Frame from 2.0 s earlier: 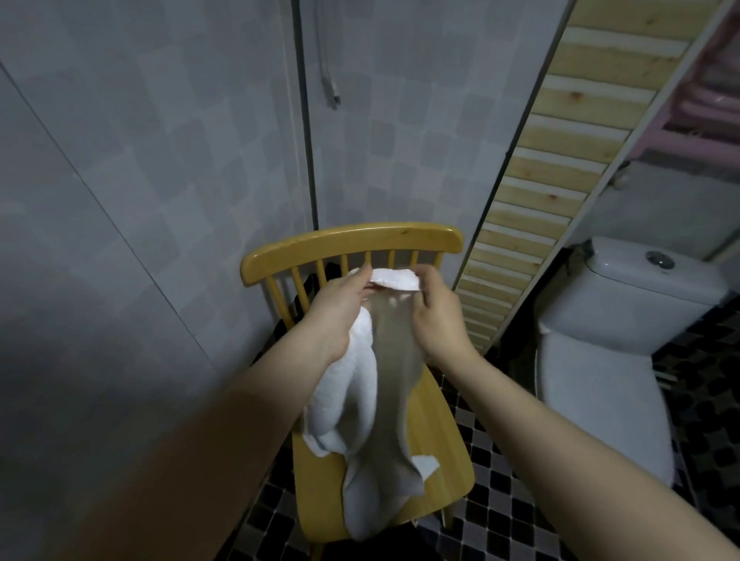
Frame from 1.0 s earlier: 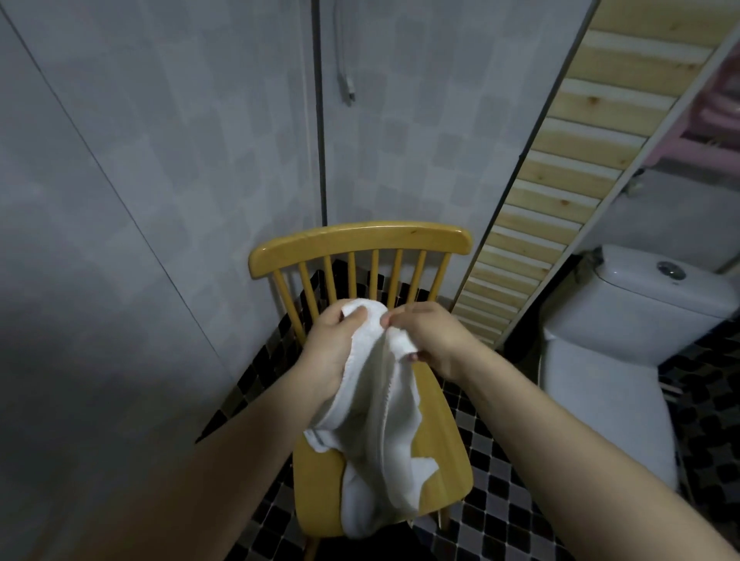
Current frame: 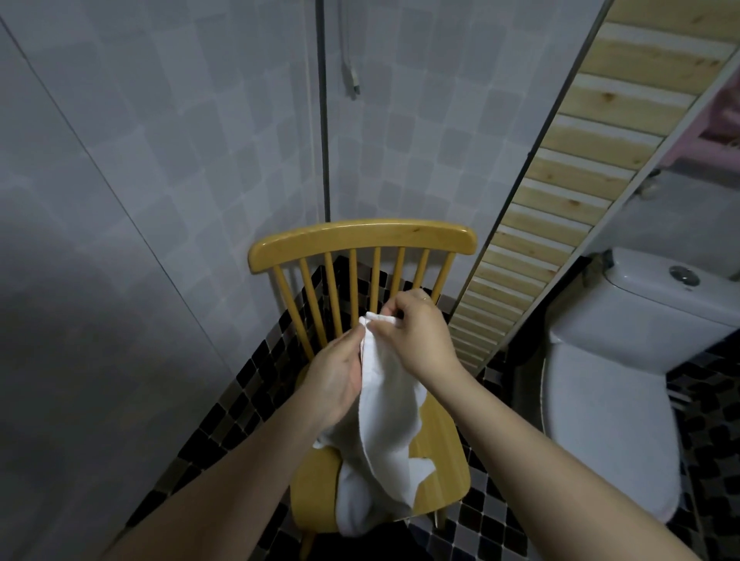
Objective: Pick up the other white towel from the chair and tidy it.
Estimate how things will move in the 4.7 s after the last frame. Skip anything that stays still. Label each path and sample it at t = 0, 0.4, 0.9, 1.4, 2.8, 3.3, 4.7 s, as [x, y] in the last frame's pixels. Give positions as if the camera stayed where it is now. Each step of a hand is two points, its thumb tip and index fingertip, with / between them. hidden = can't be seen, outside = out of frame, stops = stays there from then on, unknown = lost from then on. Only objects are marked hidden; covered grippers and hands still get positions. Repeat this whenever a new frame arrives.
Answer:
white towel: [382, 428] [366, 412] [367, 331] [361, 358] [414, 277] [422, 274] [381, 292]
left hand: [368, 326]/[394, 325] [368, 285]/[384, 302] [314, 154]/[342, 159] [315, 181]/[321, 181] [358, 146]/[371, 143] [351, 158]/[366, 155] [327, 169]/[344, 167]
right hand: [369, 320]/[385, 321] [368, 322]/[365, 326] [438, 196]/[439, 216] [424, 290]/[427, 299] [448, 207]/[457, 207] [482, 177]/[487, 176] [416, 254]/[427, 256]

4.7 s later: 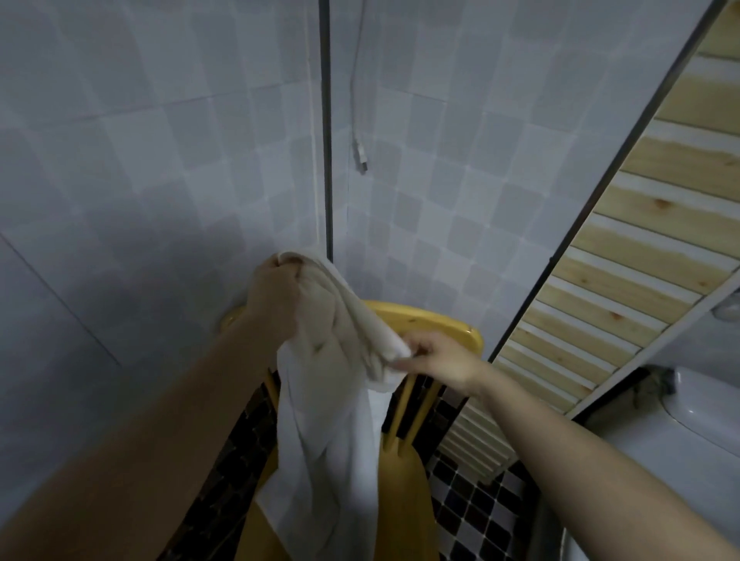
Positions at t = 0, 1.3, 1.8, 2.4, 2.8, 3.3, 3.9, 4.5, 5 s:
white towel: [330, 411] [358, 394] [359, 427] [309, 514] outside outside outside [193, 524] outside
left hand: [293, 257]/[307, 259] [313, 284]/[293, 272] [321, 298]/[317, 311] [347, 334]/[347, 363] [295, 417]/[305, 433] [272, 438]/[294, 438] [254, 398]/[270, 406] [120, 253]/[116, 277] unknown
right hand: [388, 363]/[404, 365] [478, 312]/[470, 294] [458, 353]/[466, 374] [332, 406]/[334, 402] [348, 441]/[347, 423] [283, 443]/[291, 447] [281, 387]/[273, 425] [334, 472]/[352, 476] unknown

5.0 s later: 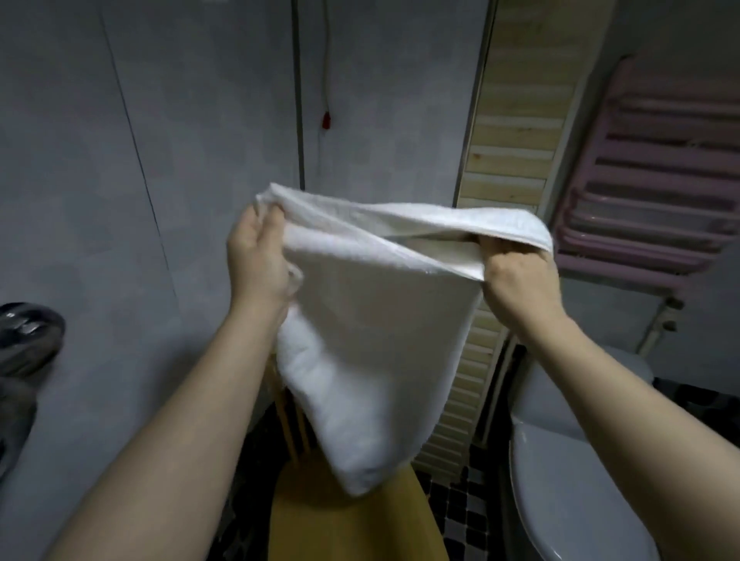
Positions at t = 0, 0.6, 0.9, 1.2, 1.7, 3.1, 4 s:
white towel: [376, 330] outside outside [411, 438] [373, 318] [355, 548] [354, 519]
left hand: [278, 213]/[292, 215] [363, 335]/[388, 340] [339, 355]/[357, 355] [302, 272]/[311, 269] [280, 239]/[291, 236] [294, 555]/[283, 553] [312, 479]/[298, 463]
right hand: [494, 261]/[489, 243] [661, 424]/[701, 429] [599, 420]/[626, 413] [500, 310]/[502, 299] [463, 275]/[474, 266] [410, 531]/[420, 524] [393, 465]/[406, 462]

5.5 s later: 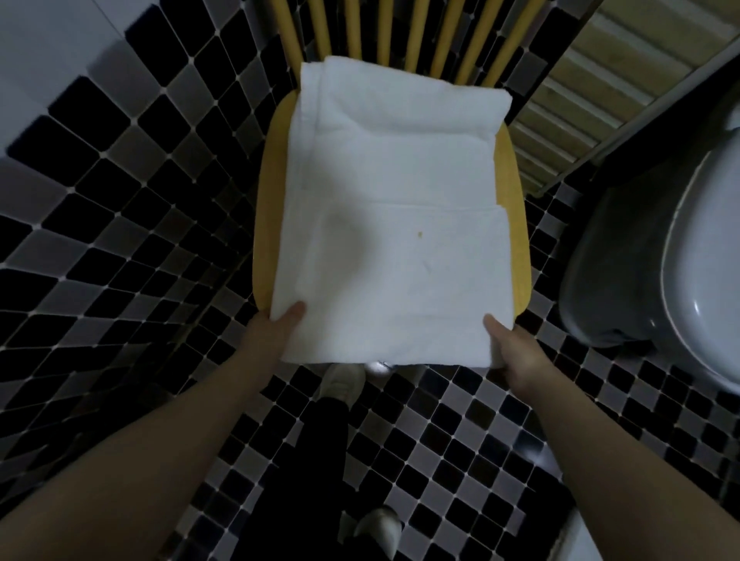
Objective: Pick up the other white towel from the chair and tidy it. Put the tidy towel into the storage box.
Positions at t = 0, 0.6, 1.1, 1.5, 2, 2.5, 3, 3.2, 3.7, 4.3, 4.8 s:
white towel: [395, 220] [420, 297] [408, 227] [398, 224] [399, 217] [400, 236] [422, 239] [433, 234] [448, 238] [714, 349] outside
left hand: [303, 300]/[289, 305] [245, 328]/[265, 338] [267, 152]/[286, 168] [324, 133]/[309, 142] [370, 161]/[370, 146] [389, 197]/[382, 144] [369, 197]/[339, 206] [375, 209]/[348, 218] [427, 187]/[403, 211] [695, 269]/[683, 283] outside
right hand: [483, 311]/[486, 319] [608, 350]/[581, 333] [561, 176]/[528, 180] [500, 148]/[503, 178] [437, 152]/[454, 129] [481, 194]/[503, 166] [509, 225]/[546, 218] [509, 240]/[523, 252] [498, 256]/[497, 257] outside/[717, 374] outside

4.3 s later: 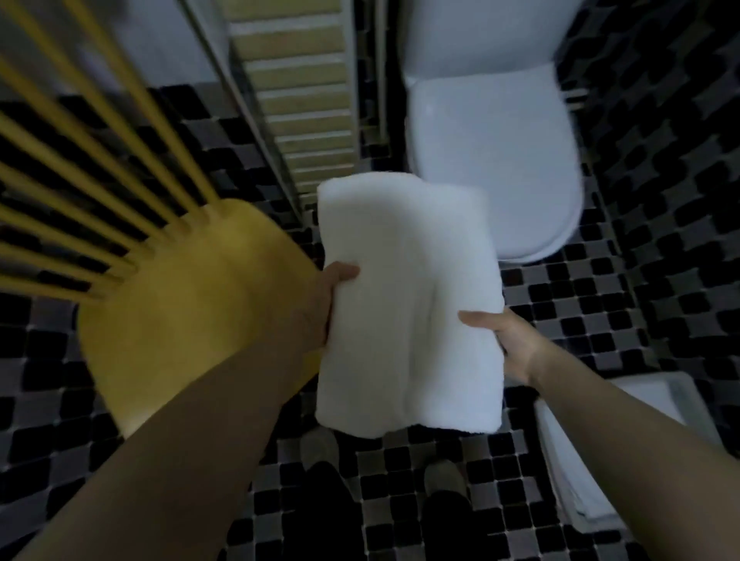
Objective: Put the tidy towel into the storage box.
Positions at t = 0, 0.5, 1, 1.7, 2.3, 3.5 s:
white towel: [410, 304] [629, 426] [624, 453] [620, 446] [610, 450] [623, 446]
left hand: [360, 271]/[371, 276] [608, 376]/[617, 389] [629, 417]/[624, 421] [681, 401]/[661, 388] [670, 423]/[676, 391] [571, 442]/[603, 419]
right hand: [448, 318]/[443, 305] [679, 474]/[652, 443] [639, 489]/[631, 482] [704, 466]/[724, 479] [665, 455]/[699, 464] [585, 487]/[614, 483]

